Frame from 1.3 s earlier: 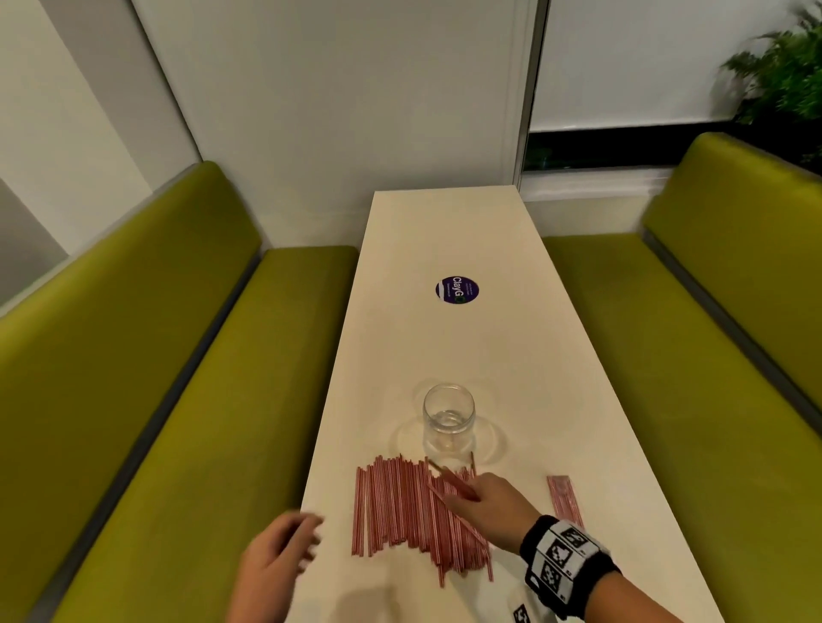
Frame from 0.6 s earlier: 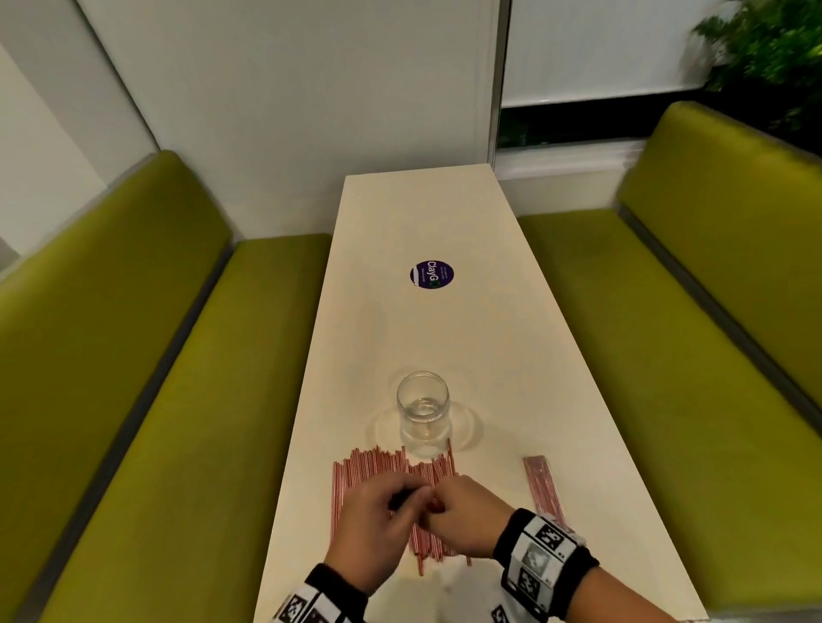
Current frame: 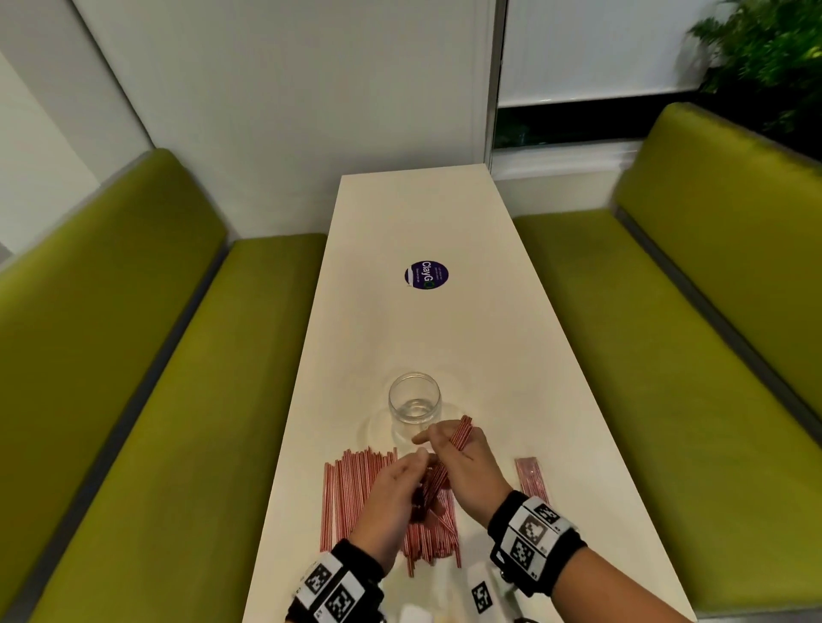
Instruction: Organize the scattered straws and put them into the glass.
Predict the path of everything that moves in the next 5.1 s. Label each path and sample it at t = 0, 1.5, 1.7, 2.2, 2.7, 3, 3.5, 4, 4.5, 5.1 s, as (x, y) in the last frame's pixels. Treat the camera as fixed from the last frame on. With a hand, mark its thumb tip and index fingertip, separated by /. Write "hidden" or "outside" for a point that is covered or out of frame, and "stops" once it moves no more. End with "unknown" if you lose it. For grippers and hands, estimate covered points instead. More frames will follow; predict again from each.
bunch of red striped straws: (444, 462) (408, 492) (403, 492) (419, 479) (412, 433) (399, 457) (415, 448) (422, 412) (413, 409) (412, 399)
left hand: (422, 447)/(448, 460) (383, 489)/(399, 511) (392, 491)/(407, 506) (403, 483)/(420, 513) (362, 438)/(404, 444) (365, 407)/(392, 410) (430, 445)/(436, 443) (391, 404)/(398, 407) (397, 386)/(406, 398) (413, 398)/(412, 392)
right hand: (431, 419)/(419, 445) (406, 475)/(406, 485) (397, 480)/(402, 488) (402, 438)/(403, 476) (386, 419)/(387, 452) (406, 460)/(417, 477) (430, 454)/(437, 467) (438, 364)/(426, 406) (420, 380)/(435, 419) (425, 411)/(428, 409)

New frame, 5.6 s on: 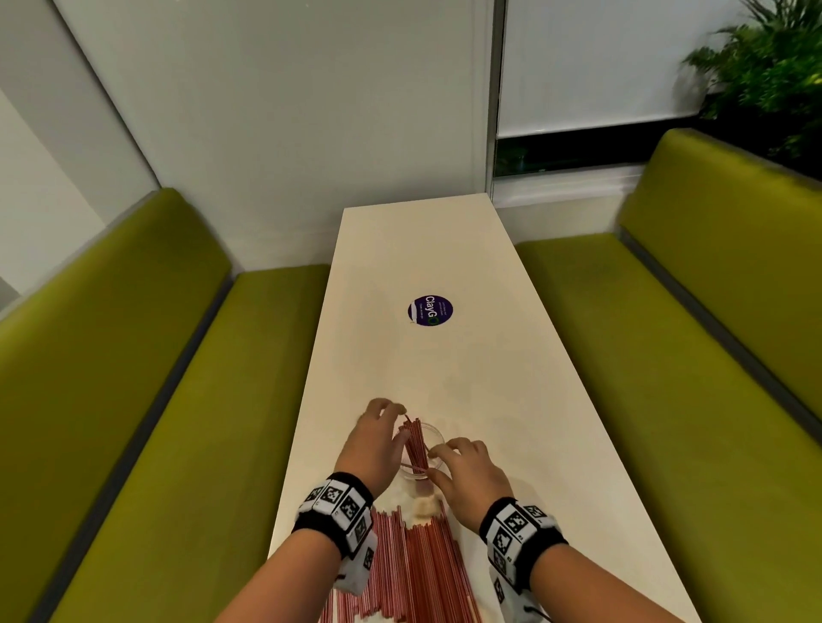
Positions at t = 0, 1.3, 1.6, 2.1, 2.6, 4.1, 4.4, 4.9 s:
bunch of red striped straws: (416, 447) (412, 454) (413, 450) (414, 451) (418, 455) (402, 464) stops
left hand: (408, 430)/(407, 409) (411, 418)/(415, 409) (394, 416)/(405, 411) (396, 414)/(407, 415) (409, 421)/(429, 403) (326, 594)/(340, 602) (322, 588)/(336, 592) (320, 592)/(334, 599)
right hand: (430, 467)/(430, 455) (428, 475)/(430, 462) (430, 476)/(430, 463) (429, 477)/(430, 464) (428, 478)/(429, 466) (437, 566)/(453, 566) (437, 564)/(451, 570) (440, 560)/(453, 567)

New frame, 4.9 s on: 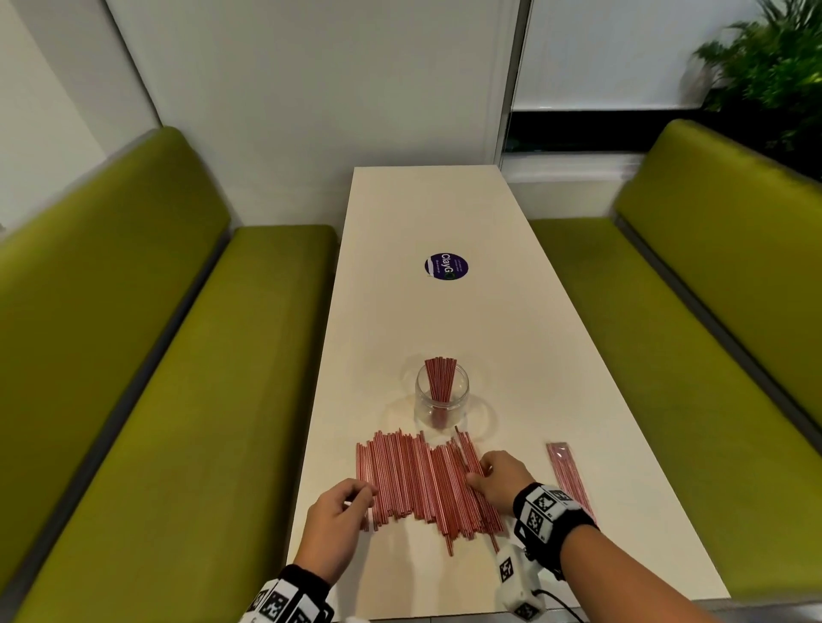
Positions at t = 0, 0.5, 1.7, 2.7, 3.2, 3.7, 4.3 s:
bunch of red striped straws: (475, 470) (486, 452) (462, 403) (392, 478) (398, 481) (406, 472) (407, 467)
left hand: (366, 490)/(379, 495) (378, 482)/(393, 489) (407, 403)/(445, 409) (370, 472)/(376, 473) (378, 473)/(384, 475) (402, 463)/(403, 454) (379, 397)/(400, 411)
right hand: (468, 474)/(478, 481) (488, 464)/(479, 472) (431, 398)/(434, 436) (469, 485)/(487, 485) (464, 460)/(471, 471) (421, 462)/(422, 478) (390, 490)/(427, 502)

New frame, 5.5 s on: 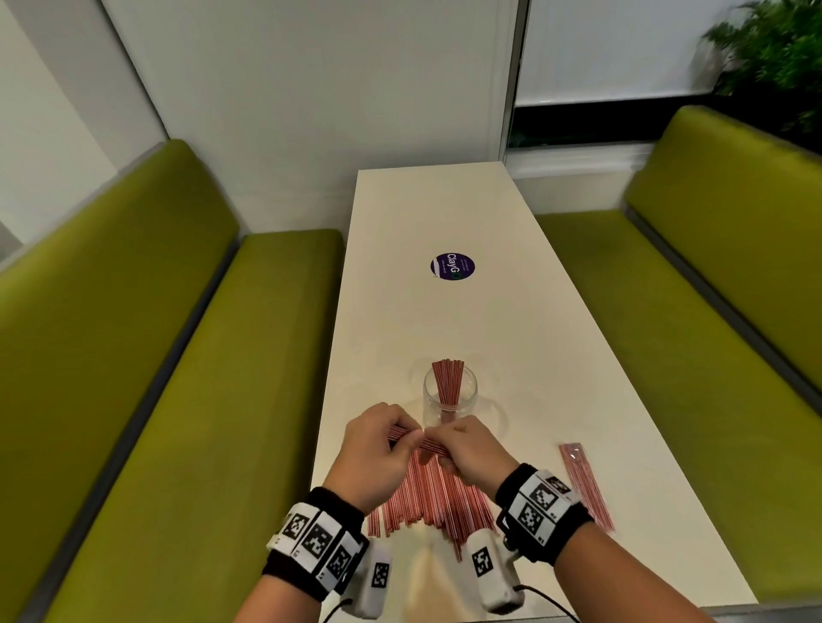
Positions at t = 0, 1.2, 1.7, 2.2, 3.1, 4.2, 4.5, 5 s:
bunch of red striped straws: (423, 443) (455, 377) hidden hidden hidden hidden hidden hidden
bunch of red striped straws: hidden hidden hidden hidden (476, 484) (488, 463) (498, 457) (508, 420)
left hand: (417, 434)/(417, 437) (447, 367)/(447, 346) (417, 393)/(424, 394) (377, 466)/(392, 482) (375, 494)/(390, 511) (420, 490)/(436, 502) (454, 464)/(463, 466) (467, 382)/(497, 385)
right hand: (425, 424)/(424, 464) (460, 399)/(462, 395) (489, 430)/(492, 424) (463, 490)/(483, 480) (462, 483)/(479, 487) (489, 475)/(477, 477) (479, 472)/(504, 482) (489, 428)/(505, 466)

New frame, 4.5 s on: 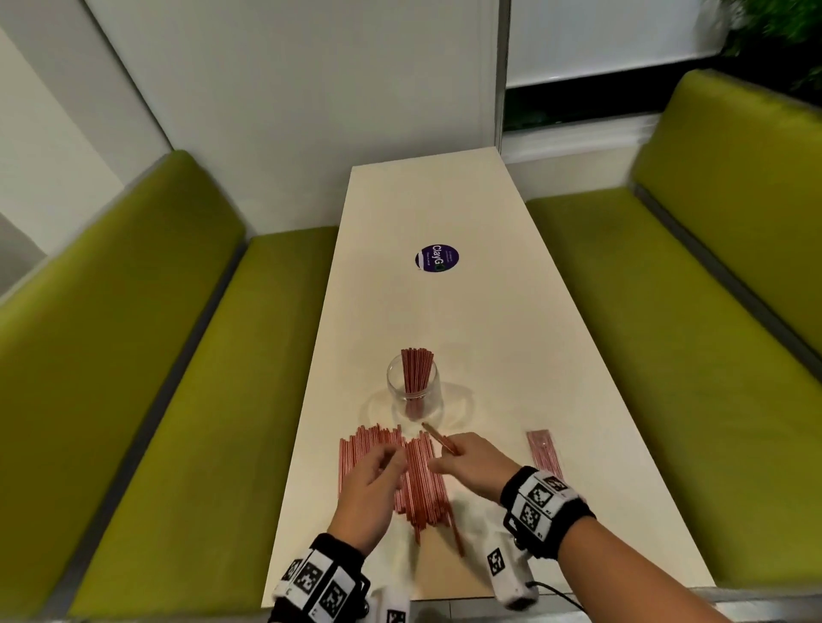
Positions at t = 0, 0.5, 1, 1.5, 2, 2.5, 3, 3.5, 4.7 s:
bunch of red striped straws: (448, 444) (444, 409) (471, 394) (462, 454) (430, 450) (381, 463) (370, 466) (403, 457) hidden
left hand: (401, 451)/(412, 453) (401, 374)/(437, 375) (418, 395)/(457, 402) (446, 452)/(462, 450) (415, 442)/(416, 424) (363, 439)/(388, 437) (358, 442)/(376, 444) (388, 441)/(410, 439) (443, 418)/(454, 427)
right hand: (431, 459)/(452, 468) (427, 417)/(436, 453) (436, 389)/(458, 426) (450, 464)/(469, 477) (437, 439)/(459, 477) (429, 456)/(448, 489) (436, 489)/(442, 491) (407, 473)/(409, 481) (430, 455)/(431, 468)

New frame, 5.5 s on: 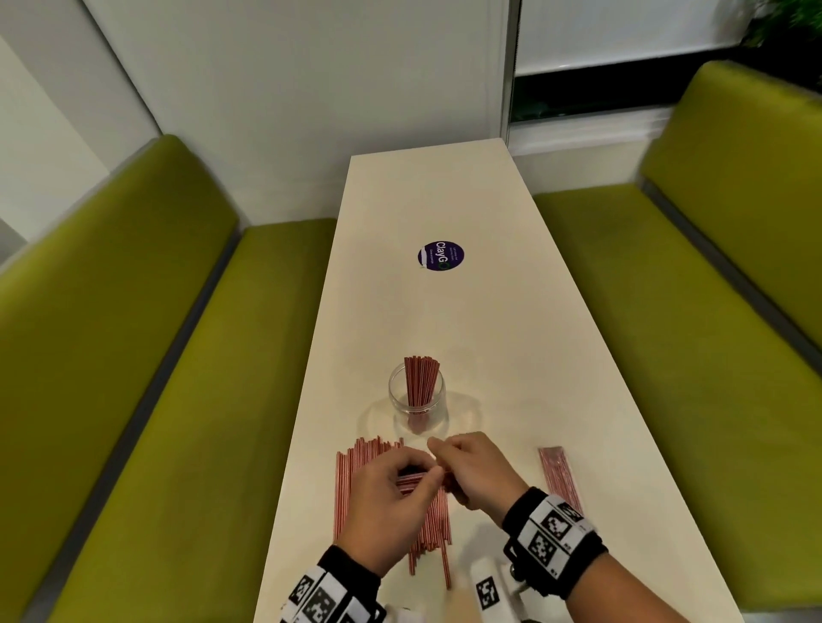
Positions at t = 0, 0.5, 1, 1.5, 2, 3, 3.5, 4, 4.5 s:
bunch of red striped straws: (416, 479) (399, 385) (418, 377) hidden hidden hidden hidden hidden hidden
bunch of red striped straws: hidden hidden hidden hidden hidden (442, 479) (415, 454) (403, 484) (444, 471)
left hand: (435, 474)/(439, 475) (392, 381)/(389, 382) (425, 363)/(417, 342) (428, 367)/(427, 335) (409, 484)/(409, 491) (391, 511)/(397, 525) (400, 463)/(431, 462) (382, 433)/(399, 429) (355, 457)/(391, 452)
right hand: (429, 441)/(444, 472) (460, 395)/(449, 405) (440, 408)/(452, 394) (434, 411)/(443, 387) (447, 480)/(459, 488) (435, 468)/(443, 482) (399, 456)/(402, 462) (392, 491)/(385, 485) (414, 431)/(431, 478)

